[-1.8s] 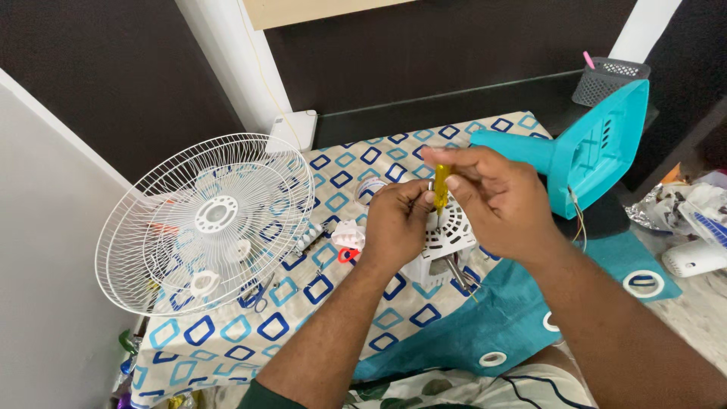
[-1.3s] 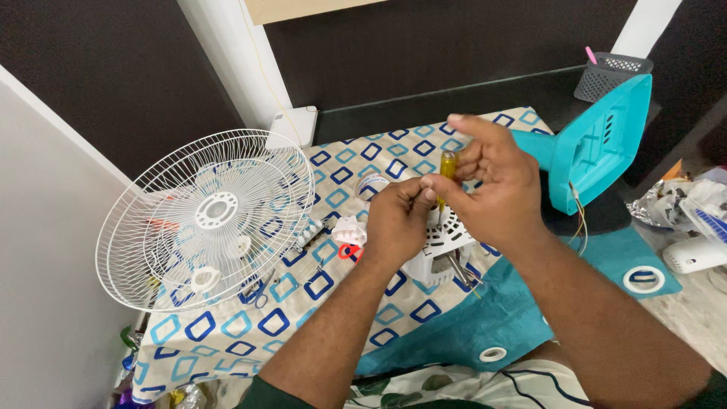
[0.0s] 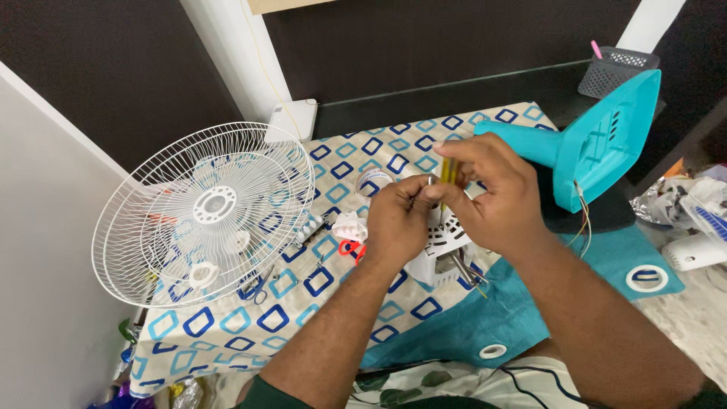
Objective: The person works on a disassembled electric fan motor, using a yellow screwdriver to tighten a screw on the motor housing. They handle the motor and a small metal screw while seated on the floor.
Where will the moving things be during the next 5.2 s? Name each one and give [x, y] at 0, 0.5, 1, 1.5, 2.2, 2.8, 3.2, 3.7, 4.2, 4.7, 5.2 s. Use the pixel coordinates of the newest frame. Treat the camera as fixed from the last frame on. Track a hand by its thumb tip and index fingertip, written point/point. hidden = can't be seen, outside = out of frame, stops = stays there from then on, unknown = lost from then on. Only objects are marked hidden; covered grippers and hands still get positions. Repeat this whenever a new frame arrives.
yellow screwdriver: [446, 182] [441, 187] [451, 187] [452, 189] [459, 188] [502, 229] [491, 237] [516, 238] [512, 250] [513, 252] [514, 221]
white fan motor: [440, 239] [439, 237] [440, 238] [439, 238] [439, 238] [455, 228] [453, 227] [440, 216] stops
left hand: [437, 185]/[444, 186] [432, 184]/[439, 184] [432, 189]/[437, 195] [432, 188]/[437, 191] [433, 188]/[438, 194] [459, 190]/[468, 199] [453, 202]/[463, 192] [456, 255]/[422, 165] [452, 258]/[430, 191] [450, 265]/[434, 198] [453, 261]/[432, 186]
right hand: [436, 189]/[444, 148] [442, 187]/[439, 152] [438, 181]/[448, 150] [437, 185]/[453, 156] [450, 183]/[477, 156] [469, 255]/[476, 195] [439, 262]/[484, 209] [494, 244]/[496, 229] [494, 260]/[494, 251] [499, 257]/[503, 250] [481, 224]/[476, 213]

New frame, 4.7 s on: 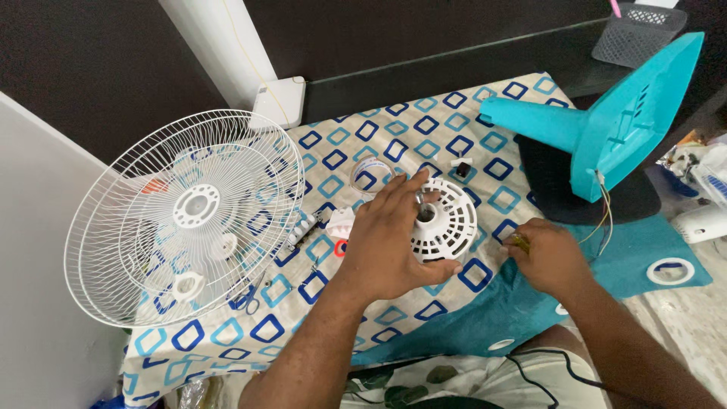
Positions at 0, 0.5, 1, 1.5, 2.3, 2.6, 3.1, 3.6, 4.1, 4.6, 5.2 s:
yellow screwdriver: [520, 242] [523, 219] [478, 223] [476, 232] [479, 244] [482, 236] [474, 224] [485, 212] [494, 183] [470, 179] [450, 208]
white fan motor: [438, 223] [442, 222] [442, 222] [442, 219] [443, 217] [444, 218] [442, 217] [444, 217] [447, 223] [445, 233] [444, 243]
left hand: [453, 271]/[433, 195] [456, 267]/[431, 183] [459, 262]/[431, 183] [460, 258]/[430, 181] [462, 258]/[434, 193] [463, 258]/[434, 191] [460, 257]/[431, 185] [461, 255]/[434, 191] [461, 261]/[430, 183] [461, 262]/[431, 181] [440, 219]/[439, 182]
right hand: [505, 248]/[510, 240] [486, 223]/[481, 211] [450, 236]/[449, 225] [460, 243]/[452, 225] [470, 255]/[449, 233] [464, 244]/[450, 228] [448, 234]/[449, 224] [456, 233]/[457, 223] [495, 170]/[487, 134] [452, 182]/[469, 129] [449, 199]/[443, 167]

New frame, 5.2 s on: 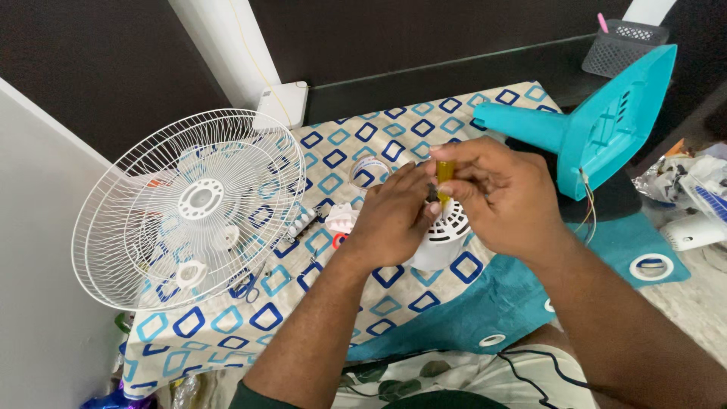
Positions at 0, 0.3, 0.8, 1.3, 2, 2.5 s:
yellow screwdriver: [444, 191] [444, 181] [451, 189] [459, 178] [466, 184] [474, 162]
left hand: [436, 208]/[436, 174] [436, 199]/[436, 172] [472, 159]/[469, 137] [458, 149]/[475, 122] [450, 181]/[453, 179] [451, 175]/[438, 185]
right hand: [443, 183]/[439, 152] [427, 179]/[446, 150] [439, 176]/[461, 162] [454, 180]/[451, 154] [455, 191]/[469, 142] [454, 165]/[484, 124]

